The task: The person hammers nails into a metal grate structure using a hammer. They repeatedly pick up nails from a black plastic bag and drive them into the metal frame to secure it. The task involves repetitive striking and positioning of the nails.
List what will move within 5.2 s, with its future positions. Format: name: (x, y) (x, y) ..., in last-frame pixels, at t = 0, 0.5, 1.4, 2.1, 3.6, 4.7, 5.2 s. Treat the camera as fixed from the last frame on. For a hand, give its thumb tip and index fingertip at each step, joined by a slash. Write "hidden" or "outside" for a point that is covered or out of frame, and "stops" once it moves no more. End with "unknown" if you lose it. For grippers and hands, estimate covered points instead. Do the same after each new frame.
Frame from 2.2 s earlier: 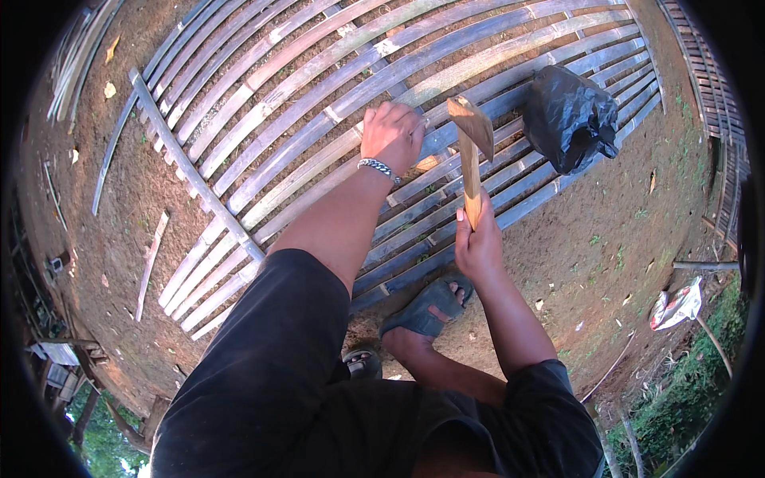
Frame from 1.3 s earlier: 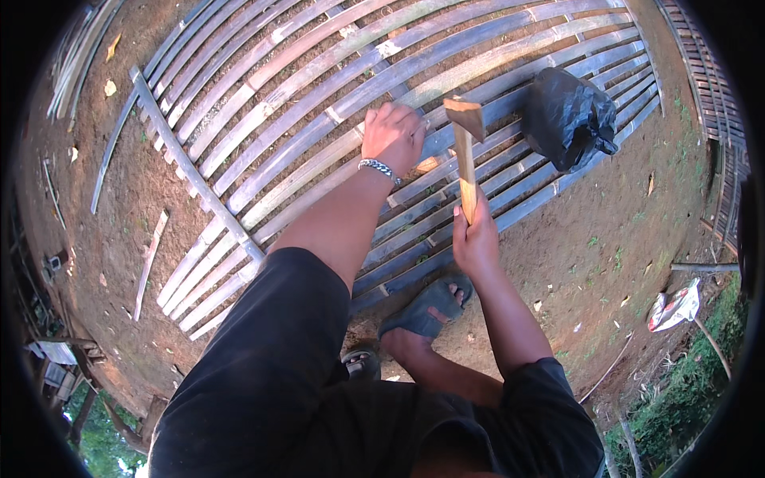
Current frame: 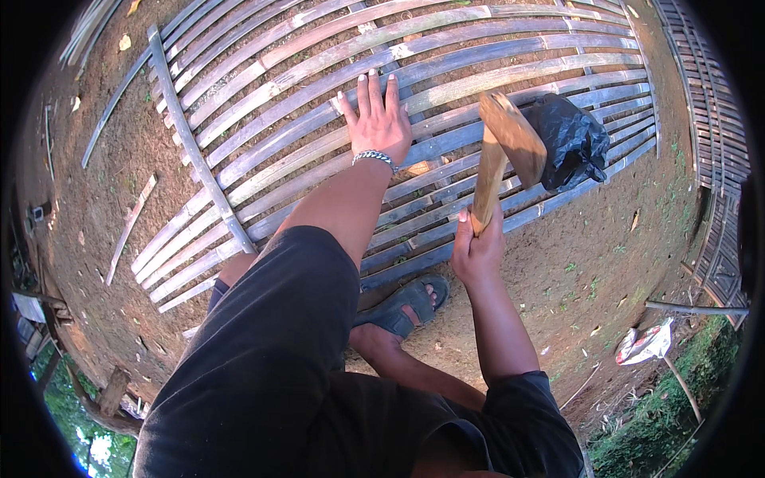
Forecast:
wooden-handled hatchet hammer: (497, 153) (466, 154) (463, 160) (453, 159) (499, 283) (470, 343) (480, 335)
left hand: (402, 108)/(390, 77) (403, 109)/(390, 76) (406, 109)/(394, 76) (406, 109)/(394, 77) (396, 107)/(387, 76) (529, 126)/(535, 126) (536, 127)/(537, 127)
right hand: (462, 214)/(476, 186) (455, 216)/(468, 188) (457, 214)/(468, 193) (454, 212)/(461, 201) (500, 326)/(504, 317) (440, 372)/(444, 368) (448, 367)/(451, 363)

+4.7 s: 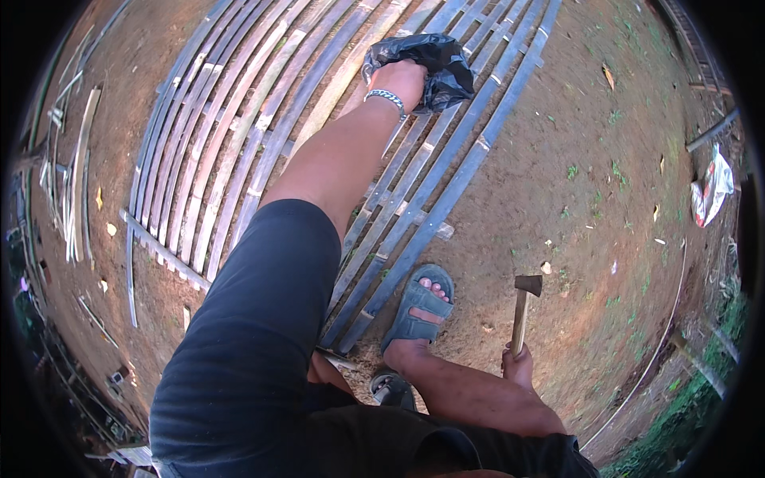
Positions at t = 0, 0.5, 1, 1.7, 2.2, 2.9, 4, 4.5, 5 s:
wooden-handled hatchet hammer: (522, 308) (525, 295) (527, 292) (518, 291) (510, 293) (462, 211) (335, 156) (340, 148) (337, 156)
small metal nail: hidden hidden hidden (308, 194) (300, 154) (306, 151) stops
left hand: (414, 82)/(423, 76) (417, 77)/(422, 76) (402, 128)/(391, 123) (303, 197)/(302, 188) (300, 155)/(297, 152) (305, 153)/(304, 154) stops
right hand: (505, 351)/(508, 346) (508, 344)/(511, 338) (511, 342)/(513, 336) (506, 338)/(509, 332) (501, 343)/(503, 337) (475, 268)/(478, 255) (366, 202)/(362, 173) (366, 201)/(362, 173) (370, 203)/(366, 178)

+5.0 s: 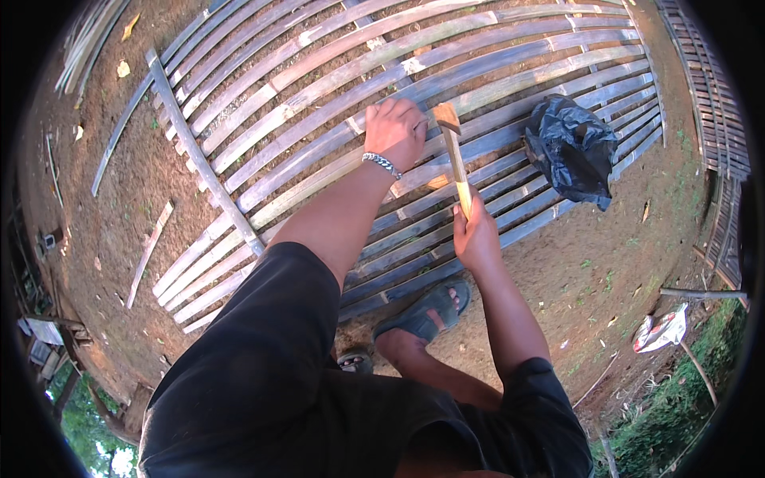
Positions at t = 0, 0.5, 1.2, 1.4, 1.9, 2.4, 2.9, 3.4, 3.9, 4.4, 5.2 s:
wooden-handled hatchet hammer: (453, 147) (467, 151) (466, 133) (455, 144) (474, 151) (494, 175) (475, 145) (519, 235) (511, 344) (489, 343) (502, 334)
left hand: (423, 123)/(422, 123) (396, 105)/(370, 75) (404, 107)/(380, 74) stops
right hand: (459, 209)/(466, 184) (467, 213)/(477, 187) (468, 204)/(478, 174) (468, 204)/(473, 177) (473, 206)/(477, 183) (467, 202)/(475, 189) (467, 198)/(474, 190) (515, 284)/(520, 273) (475, 363)/(478, 363) (458, 375)/(462, 372) (472, 367)/(476, 364)

